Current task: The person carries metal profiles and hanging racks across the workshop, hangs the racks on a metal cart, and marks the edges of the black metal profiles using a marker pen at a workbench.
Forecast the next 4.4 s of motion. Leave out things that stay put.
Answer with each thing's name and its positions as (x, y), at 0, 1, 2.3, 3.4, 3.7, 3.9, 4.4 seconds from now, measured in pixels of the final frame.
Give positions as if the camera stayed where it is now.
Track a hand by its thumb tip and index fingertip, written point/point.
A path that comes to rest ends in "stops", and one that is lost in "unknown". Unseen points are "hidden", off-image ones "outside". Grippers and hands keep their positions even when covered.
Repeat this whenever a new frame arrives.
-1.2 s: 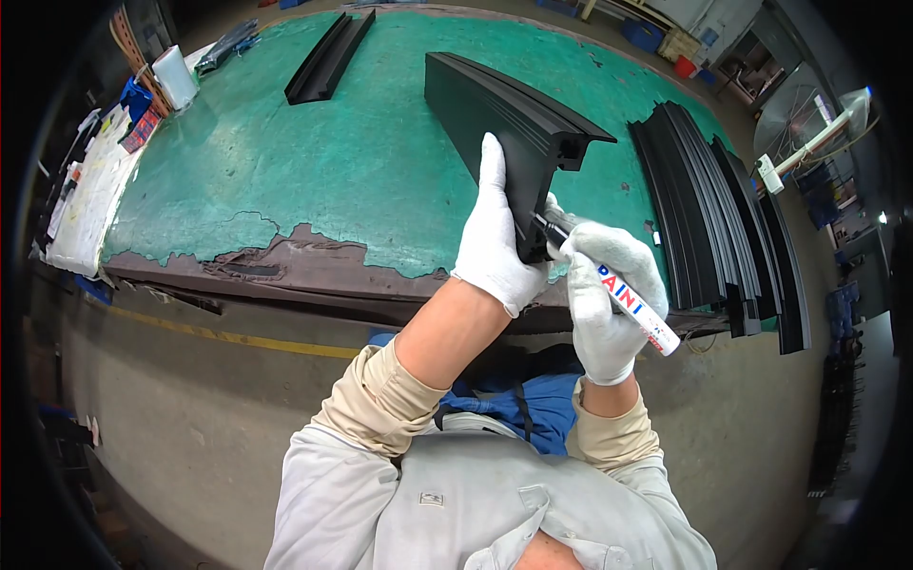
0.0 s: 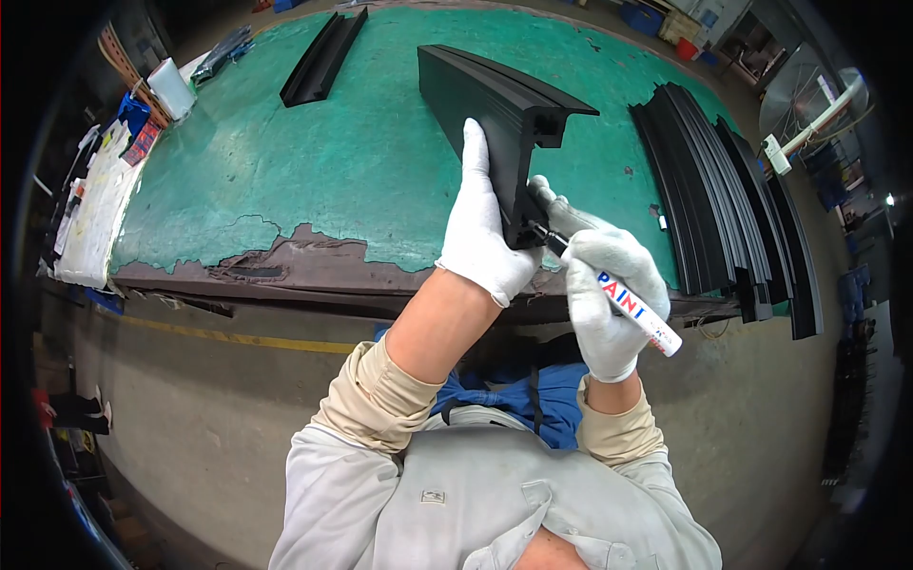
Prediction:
black metal profile: (495, 114) (496, 105) (492, 88) (484, 85) (484, 96) stops
white paint marker pen: (613, 292) (610, 301) (592, 294) (635, 266) (600, 237) (590, 237) (591, 240)
left hand: (467, 125)/(519, 160) (463, 112)/(526, 166) (462, 104)/(534, 155) (459, 109)/(513, 142) (457, 131)/(524, 142) (458, 137)/(525, 146) (459, 142)/(524, 149)
right hand: (564, 257)/(582, 244) (558, 263)/(578, 255) (552, 253)/(565, 244) (593, 235)/(626, 208) (556, 208)/(582, 169) (542, 211)/(566, 172) (543, 210)/(565, 171)

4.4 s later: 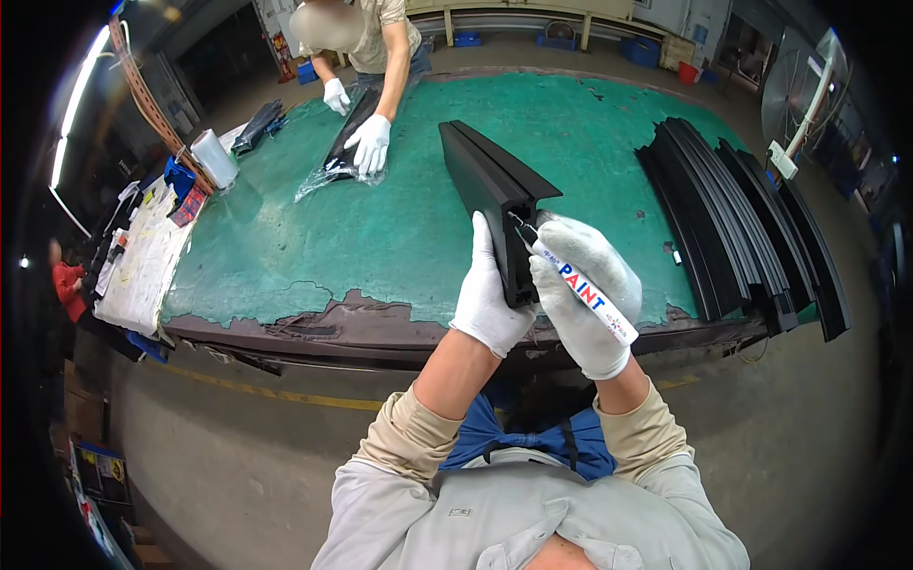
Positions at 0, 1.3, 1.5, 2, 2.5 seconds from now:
black metal profile: (492, 182) (491, 193) (498, 203) (491, 198) (475, 159)
white paint marker pen: (578, 284) (532, 366) (559, 380) (593, 305) (588, 306)
left hand: (479, 217)/(530, 216) (476, 226)/(535, 257) (474, 238)/(532, 265) (474, 245)/(515, 260) (475, 212)/(506, 198)
right hand: (541, 266)/(550, 235) (524, 356)/(509, 340) (541, 370)/(533, 356) (585, 304)/(593, 281) (586, 298)/(591, 277)

